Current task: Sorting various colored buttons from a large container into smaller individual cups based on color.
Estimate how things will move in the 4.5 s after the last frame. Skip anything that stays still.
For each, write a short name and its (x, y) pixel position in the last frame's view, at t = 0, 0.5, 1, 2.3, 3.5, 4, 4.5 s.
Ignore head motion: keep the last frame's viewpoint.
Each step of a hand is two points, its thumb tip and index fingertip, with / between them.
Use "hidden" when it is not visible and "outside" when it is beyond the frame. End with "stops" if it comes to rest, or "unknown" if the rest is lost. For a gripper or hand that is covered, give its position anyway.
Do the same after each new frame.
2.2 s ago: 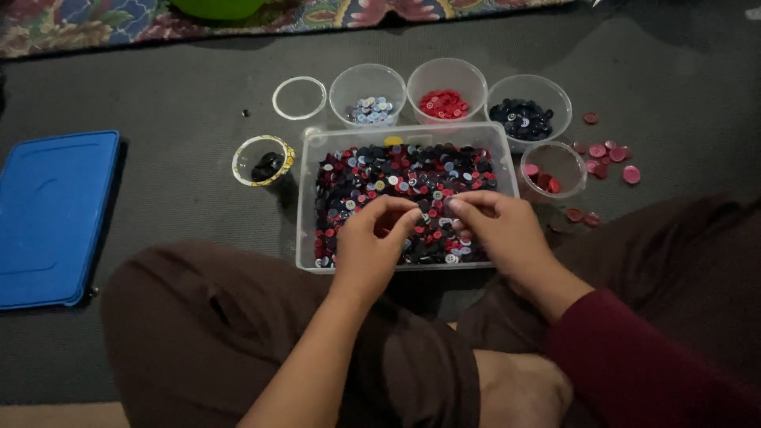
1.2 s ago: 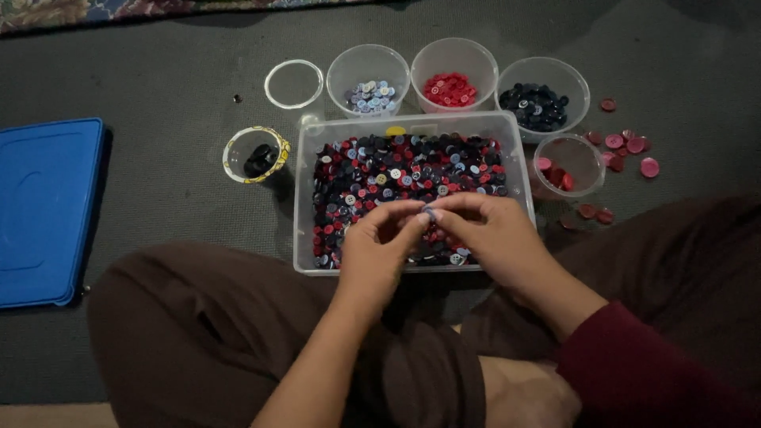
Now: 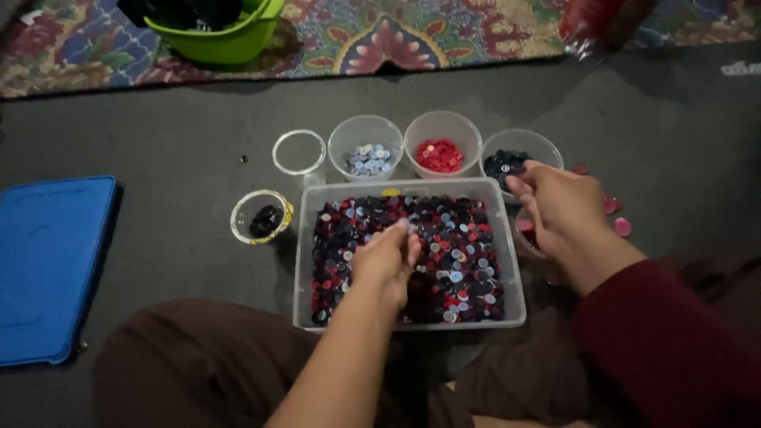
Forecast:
small dark navy button: hidden hidden hidden hidden (455, 269) (444, 273) (483, 209)
left hand: (401, 223)/(403, 225) (390, 209)/(380, 205) (414, 298)/(414, 290) (418, 292)/(414, 286) (430, 293)/(427, 273) (439, 298)/(436, 278) (411, 297)/(416, 296)
right hand: (534, 172)/(530, 163) (440, 265)/(433, 248) (438, 303)/(433, 290) (451, 278)/(452, 266) (467, 265)/(454, 270) (447, 280)/(449, 272) (489, 212)/(488, 210)

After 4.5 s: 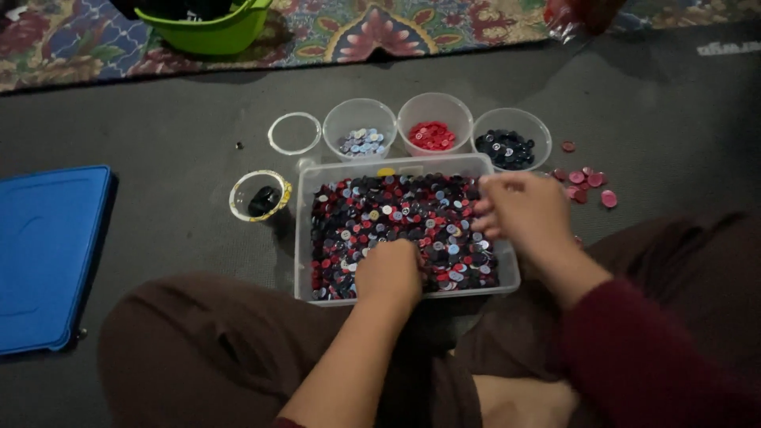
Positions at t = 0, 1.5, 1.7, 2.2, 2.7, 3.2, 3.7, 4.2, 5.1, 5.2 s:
small dark navy button: hidden (449, 229) (449, 232) (445, 242) (468, 231) (468, 226) (455, 224) (456, 217) (476, 204) (479, 202)
left hand: (413, 272)/(418, 271) (432, 238)/(425, 227) (439, 239)/(429, 229) (445, 246)/(441, 237) (426, 238)/(425, 236) (434, 237)/(434, 234) (448, 226)/(448, 226) (439, 227)/(443, 224) (436, 224)/(437, 224) (440, 219)/(440, 216)
right hand: (486, 185)/(485, 185) (466, 229)/(461, 222) (464, 231)/(459, 224) (452, 249)/(449, 236) (478, 227)/(472, 231) (471, 230)/(472, 224) (460, 232)/(460, 224) (464, 225)/(464, 216) (489, 204)/(488, 203) (491, 202)/(485, 201)

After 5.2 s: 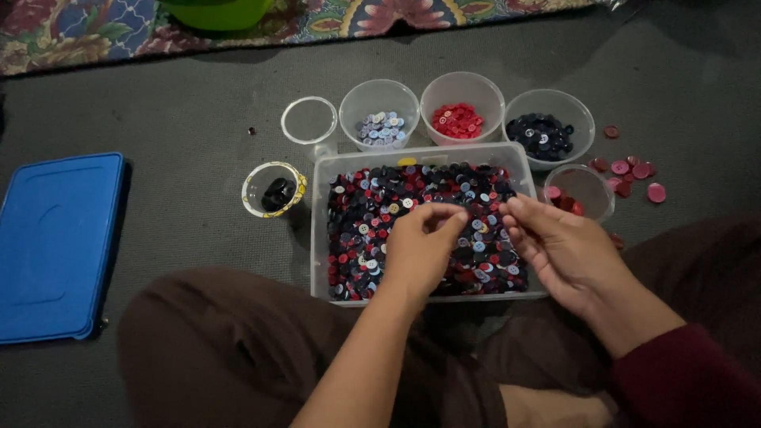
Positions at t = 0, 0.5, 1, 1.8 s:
small dark navy button: (507, 200) (486, 202) hidden hidden
left hand: (462, 220)/(463, 215) (479, 209)/(479, 200) (464, 213)/(470, 207) (435, 261)/(435, 260)
right hand: (521, 202)/(514, 198) (501, 202)/(498, 200) (568, 124)/(555, 122) (475, 273)/(472, 263)

